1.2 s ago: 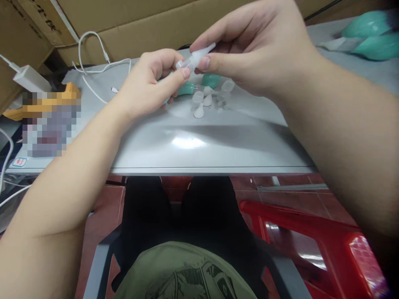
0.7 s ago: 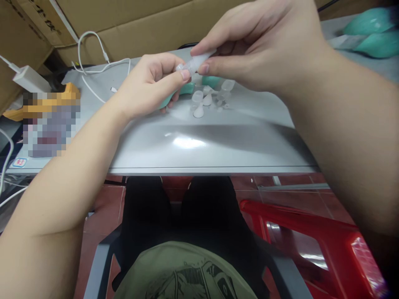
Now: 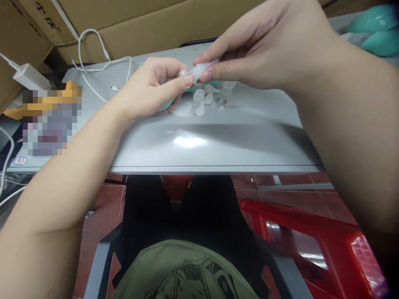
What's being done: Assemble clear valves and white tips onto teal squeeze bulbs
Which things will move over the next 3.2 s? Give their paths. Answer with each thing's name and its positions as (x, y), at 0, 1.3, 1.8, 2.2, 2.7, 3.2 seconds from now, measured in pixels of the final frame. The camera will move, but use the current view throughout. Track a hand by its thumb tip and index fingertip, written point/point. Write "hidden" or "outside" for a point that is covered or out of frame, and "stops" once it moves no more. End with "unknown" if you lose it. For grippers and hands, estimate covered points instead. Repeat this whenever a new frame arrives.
teal bulb with clear valve: (170, 93) (170, 85) (172, 87) (174, 82) (155, 71) (159, 75)
white nozzle tip: (203, 68) (202, 72) (200, 74) (186, 55) (162, 21) (158, 34)
teal bulb with white tip: (190, 89) (190, 89) (190, 89) (190, 89) (190, 89) (184, 66)
left hand: (211, 80)/(185, 94) (193, 88)/(189, 94) (188, 90)/(183, 94) (188, 84)/(183, 83) (184, 67)/(175, 67) (173, 57)/(161, 58)
right hand: (196, 78)/(193, 63) (193, 80)/(195, 75) (195, 80)/(196, 80) unknown

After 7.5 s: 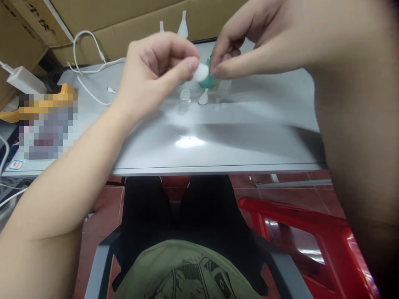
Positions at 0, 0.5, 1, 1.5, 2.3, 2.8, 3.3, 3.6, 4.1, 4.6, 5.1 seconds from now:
white nozzle tip: (200, 72) (191, 52) (194, 57) (191, 55) (193, 53) (195, 62) (192, 38) (190, 42) (191, 46) (195, 62) (196, 65)
small clear valve insert: (212, 71) (202, 47) (202, 50) (198, 52) (201, 50) hidden hidden hidden hidden hidden hidden
left hand: (204, 66)/(202, 64) (184, 52)/(178, 57) (197, 68)/(198, 50) (197, 62)/(197, 50) (198, 64)/(198, 52) (198, 75)/(202, 62) (196, 54)/(189, 48) (195, 56)/(193, 46) (201, 58)/(192, 54) (200, 75)/(195, 67) (206, 77)/(206, 64)
right hand: (224, 70)/(214, 68) (200, 52)/(202, 37) (197, 62)/(202, 43) (194, 61)/(199, 49) (192, 64)/(202, 48) (205, 67)/(207, 54) (195, 34)/(201, 31) (202, 33)/(202, 34) (201, 33)/(200, 43) (205, 65)/(208, 45) (202, 65)/(204, 49)

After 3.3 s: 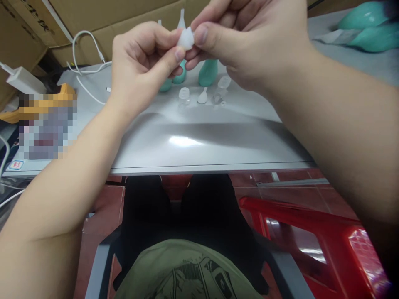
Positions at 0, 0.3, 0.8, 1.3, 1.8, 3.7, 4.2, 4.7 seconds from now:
white nozzle tip: (186, 39) (185, 42) (185, 46) (189, 62) (190, 65) (180, 114) stops
clear valve chamber: (184, 97) (184, 97) (184, 97) (184, 97) (184, 97) (184, 94) (184, 74) (184, 64)
small white valve plug: hidden hidden hidden hidden hidden (213, 108) (210, 89) (206, 58)
left hand: (190, 55)/(184, 49) (189, 56)/(188, 46) (195, 58)/(187, 55) (195, 75)/(190, 67) (200, 77)/(200, 65) (188, 103)/(189, 95) (190, 75)/(192, 69) (188, 63)/(195, 49)
right hand: (189, 35)/(194, 32) (196, 34)/(196, 35) (196, 33)/(194, 44) (198, 65)/(202, 46) (195, 65)/(199, 50) unknown

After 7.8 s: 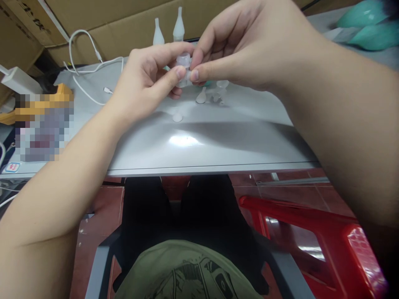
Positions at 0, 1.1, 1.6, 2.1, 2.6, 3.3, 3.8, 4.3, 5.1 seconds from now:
clear valve chamber: (184, 69) (189, 64) (189, 68) (188, 69) (190, 62) (192, 63) (194, 59) (197, 47) (191, 56)
teal squeeze bulb: hidden hidden hidden hidden hidden (140, 77) (136, 37) (166, 83) (167, 79)
left hand: (198, 71)/(210, 59) (193, 66)/(205, 52) (187, 75)/(206, 60) (190, 75)/(199, 66) (189, 59)/(198, 36) (150, 67)/(138, 74) (163, 3)/(145, 17) (179, 91)/(181, 84) (178, 82)/(180, 75)
right hand: (188, 78)/(189, 70) (186, 71)/(180, 61) (184, 75)/(178, 66) (186, 76)/(178, 71) (187, 68)/(178, 65) (195, 69)/(183, 59) (195, 69)/(189, 56) (200, 57)/(202, 29) (188, 58)/(190, 38)

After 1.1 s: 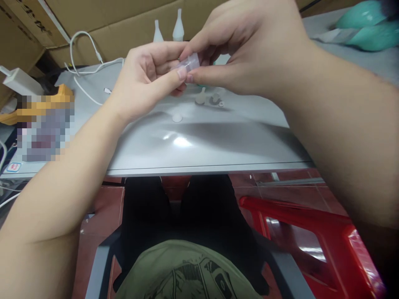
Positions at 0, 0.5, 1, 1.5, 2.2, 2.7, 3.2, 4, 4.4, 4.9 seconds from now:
clear valve chamber: (189, 65) (189, 69) (188, 70) (190, 63) (192, 64) (194, 60) (197, 49) (191, 57) (188, 59) (188, 63)
teal squeeze bulb: hidden hidden hidden hidden (140, 78) (136, 39) (166, 84) (168, 80) (169, 79) (170, 76)
left hand: (192, 67)/(205, 53) (187, 76)/(206, 61) (189, 76)/(199, 67) (189, 60)/(198, 38) (150, 68)/(138, 74) (163, 6)/(145, 20) (179, 92)/(181, 85) (178, 83)/(180, 76) (184, 82)/(180, 77) (184, 81)/(181, 78)
right hand: (186, 72)/(180, 63) (184, 76)/(178, 67) (186, 77)/(178, 72) (186, 70)/(178, 66) (195, 70)/(182, 60) (195, 70)/(189, 57) (200, 58)/(201, 31) (187, 60)/(190, 40) (185, 54)/(200, 46) (186, 57)/(203, 51)

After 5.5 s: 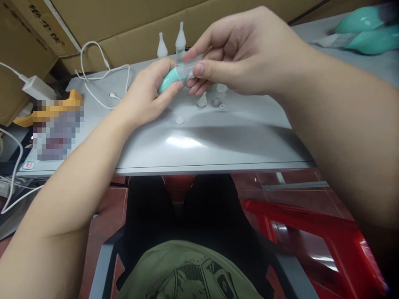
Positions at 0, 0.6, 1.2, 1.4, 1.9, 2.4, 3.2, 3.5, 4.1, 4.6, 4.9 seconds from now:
white nozzle tip: (180, 118) (180, 118) (180, 118) (180, 118) (180, 118) (180, 118) (180, 118) (180, 118) (193, 109) (197, 87) (198, 75)
clear valve chamber: (188, 71) (190, 79) (189, 78) (190, 82) (188, 78) (187, 77) (182, 67) (178, 69) (175, 82) (176, 83) (180, 82)
teal squeeze bulb: (170, 81) (172, 87) (172, 86) (174, 89) (172, 86) (172, 85) (165, 81) (161, 81) (161, 90) stops
left hand: (187, 84)/(182, 83) (184, 97)/(184, 92) (185, 92)/(187, 91) (185, 95)/(187, 94) (183, 93)/(184, 88) (184, 92)/(183, 87) (182, 82)/(177, 84) (178, 82)/(175, 84) (177, 94)/(165, 102) (187, 89)/(176, 92) (186, 90)/(184, 92)
right hand: (185, 76)/(182, 63) (187, 86)/(187, 78) (196, 79)/(196, 68) (198, 82)/(196, 73) (194, 77)/(195, 64) (191, 81)/(194, 67) (185, 80)/(201, 49) (182, 112)/(185, 106) (198, 116)/(187, 113) (199, 98)/(188, 85) (195, 85)/(191, 69)

